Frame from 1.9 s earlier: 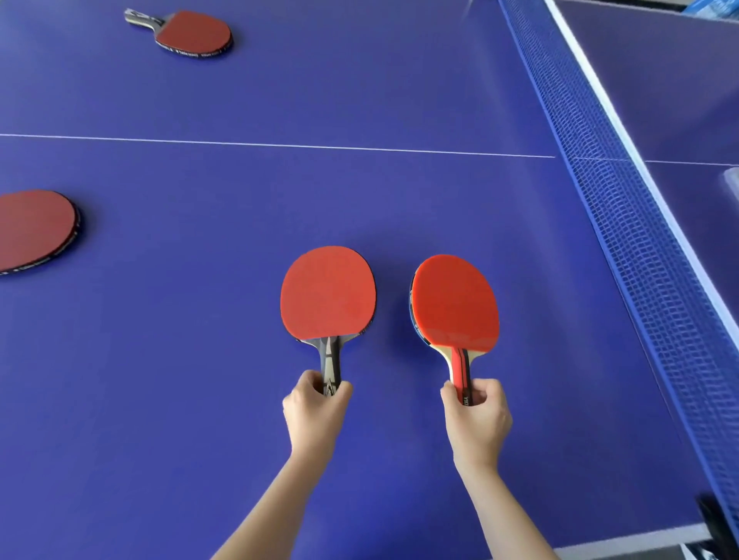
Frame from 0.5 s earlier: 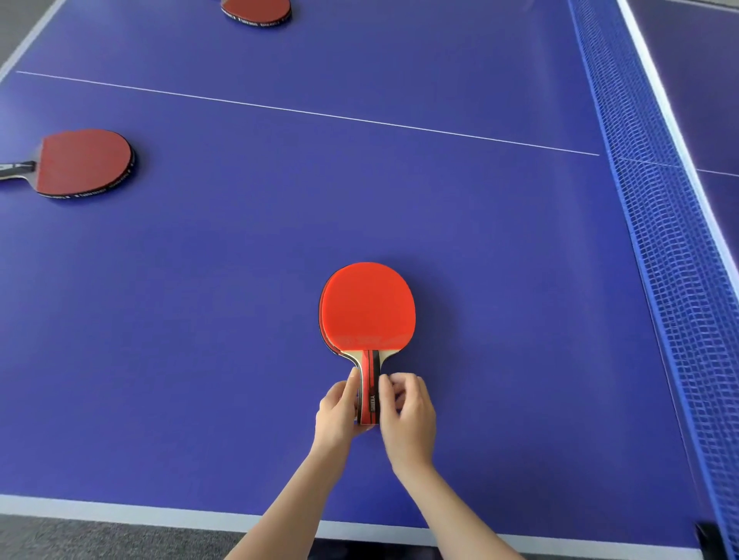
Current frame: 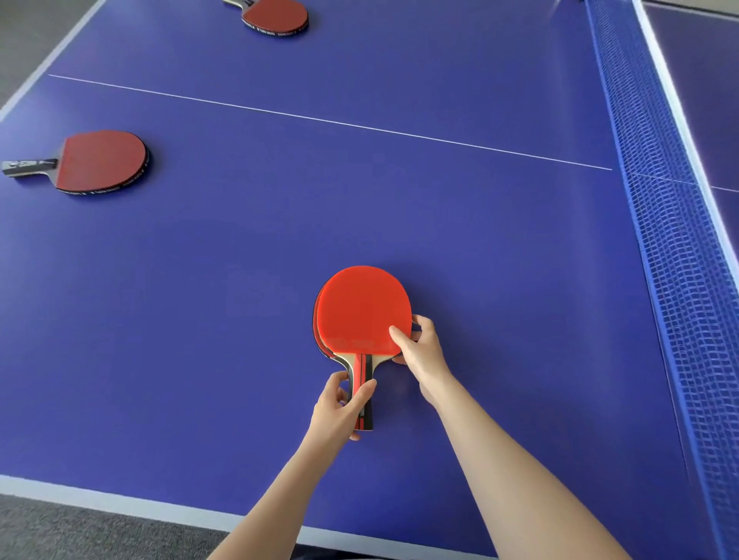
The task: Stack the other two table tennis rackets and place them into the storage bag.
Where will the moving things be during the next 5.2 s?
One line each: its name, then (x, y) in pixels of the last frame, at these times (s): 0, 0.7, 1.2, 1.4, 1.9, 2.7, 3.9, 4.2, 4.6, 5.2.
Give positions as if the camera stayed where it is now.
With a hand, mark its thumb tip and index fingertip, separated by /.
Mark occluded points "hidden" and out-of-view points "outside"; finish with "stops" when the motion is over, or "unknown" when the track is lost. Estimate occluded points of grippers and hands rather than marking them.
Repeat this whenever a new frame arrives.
red racket with red and black handle: (364, 322) (400, 350) (457, 448) outside outside outside outside outside outside outside
red racket with grey and black handle: (360, 326) (396, 354) (448, 449) (509, 557) outside outside outside outside outside outside
left hand: (373, 381)/(361, 376) (397, 416)/(385, 406) (420, 520)/(413, 496) outside outside outside outside outside outside outside
right hand: (392, 325)/(405, 316) (426, 358)/(439, 347) (485, 476)/(507, 469) outside outside outside outside outside outside outside

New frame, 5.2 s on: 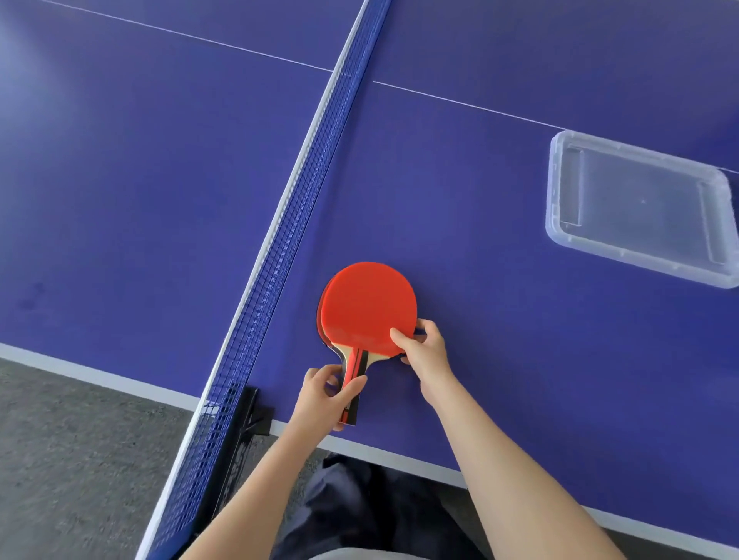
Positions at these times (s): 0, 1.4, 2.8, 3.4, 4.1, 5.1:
red racket with red and black handle: (367, 320) (356, 309) stops
left hand: (363, 378)/(352, 374) (388, 370)/(359, 333) outside outside outside outside
right hand: (391, 328)/(405, 320) (438, 365)/(456, 331) outside outside outside outside

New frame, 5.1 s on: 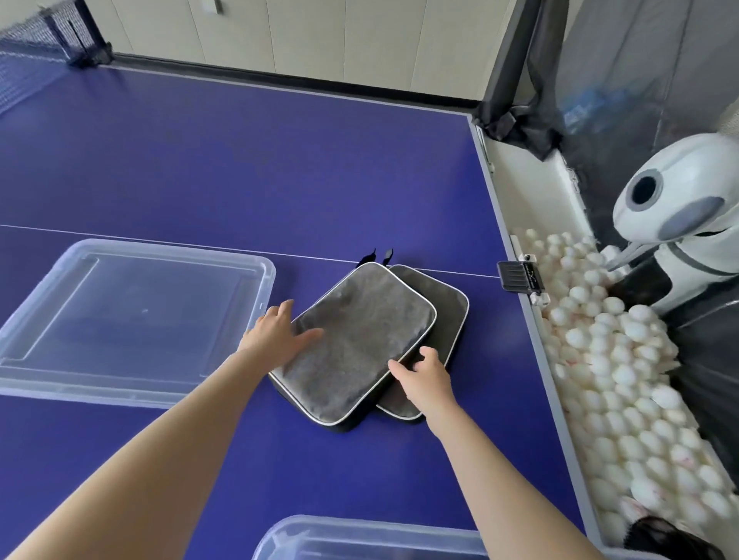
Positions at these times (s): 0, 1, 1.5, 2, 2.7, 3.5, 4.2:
grey zippered racket bag with white piping: (352, 342) (355, 303) (265, 406) hidden hidden hidden outside
left hand: (322, 328)/(287, 298) (318, 290)/(301, 279) (103, 457)/(83, 403) unknown
right hand: (388, 361)/(419, 349) (414, 314)/(446, 269) (373, 422)/(432, 304) unknown

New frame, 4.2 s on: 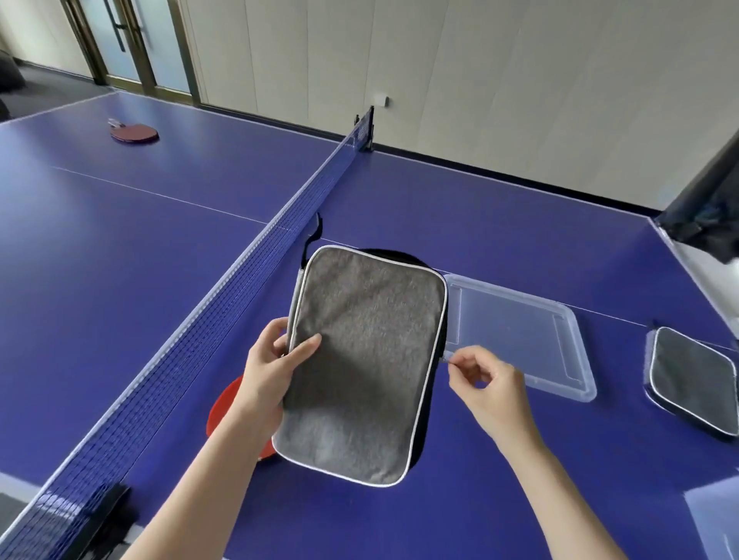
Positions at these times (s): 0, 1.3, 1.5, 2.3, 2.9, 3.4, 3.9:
grey zippered racket bag with white piping: (361, 364) (411, 354) (418, 362) (406, 414) (473, 482) (506, 498) (473, 494)
left hand: (320, 338)/(313, 327) (378, 349)/(363, 362) (386, 359)/(370, 373) (377, 400)/(364, 398) (479, 462)/(442, 424) (494, 465)/(477, 437) (362, 453)/(364, 435)
right hand: (453, 372)/(451, 372) (441, 471)/(443, 468) (428, 475)/(431, 470) (513, 452)/(511, 443) (514, 487)/(496, 484) (536, 504)/(526, 488) (596, 533)/(590, 525)

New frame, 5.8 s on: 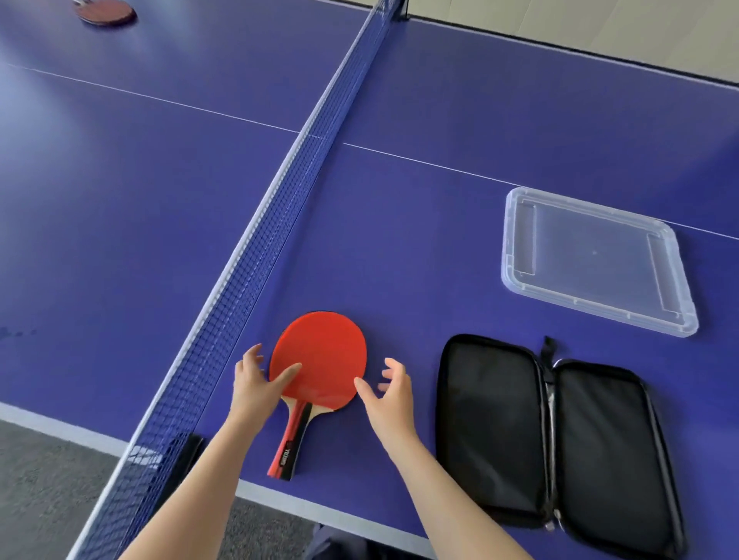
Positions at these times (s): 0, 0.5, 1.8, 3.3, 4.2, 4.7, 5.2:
red racket with red and black handle: (315, 371) (315, 370) (631, 438) (639, 439) hidden hidden hidden
grey zippered racket bag with white piping: (551, 445) (551, 445) (551, 445) (563, 447) (648, 461) (618, 458) (621, 460)
left hand: (298, 368)/(261, 347) (301, 367)/(276, 349) (611, 429)/(559, 405) (481, 464)/(477, 443) (604, 455)/(568, 431) (607, 439)/(560, 425) (619, 449)/(571, 432)
right hand: (358, 377)/(382, 357) (336, 371)/(367, 355) (652, 439)/(661, 431) (706, 501)/(711, 488) (717, 485)/(722, 469) (685, 480)/(680, 456) (689, 484)/(682, 459)

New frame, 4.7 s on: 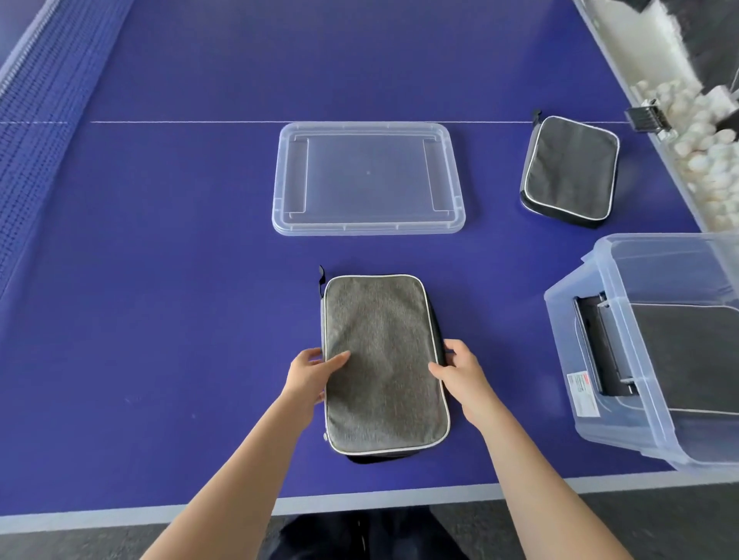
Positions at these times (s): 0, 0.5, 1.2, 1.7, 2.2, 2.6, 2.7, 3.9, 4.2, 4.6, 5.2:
grey zippered racket bag with white piping: (383, 365) (387, 366) (388, 369) (370, 339) (348, 294) (330, 290) (326, 292) (309, 288) (300, 290) (309, 291) (314, 277)
left hand: (349, 353)/(327, 352) (363, 359)/(337, 355) (366, 364)/(347, 356) (352, 342)/(334, 344) (339, 303)/(320, 317) (324, 299)/(303, 316) (320, 300)/(300, 317) (302, 292)/(282, 309) (290, 294)/(270, 312) (289, 296)/(269, 304) (283, 291)/(267, 270)
right hand: (431, 366)/(433, 345) (436, 368)/(431, 348) (437, 368)/(445, 349) (445, 411)/(458, 405) (357, 395)/(383, 398) (371, 391)/(371, 389) (368, 391)/(370, 391) (357, 391)/(362, 405) (379, 388)/(385, 406) (423, 339)/(434, 358) (436, 270)/(437, 278)

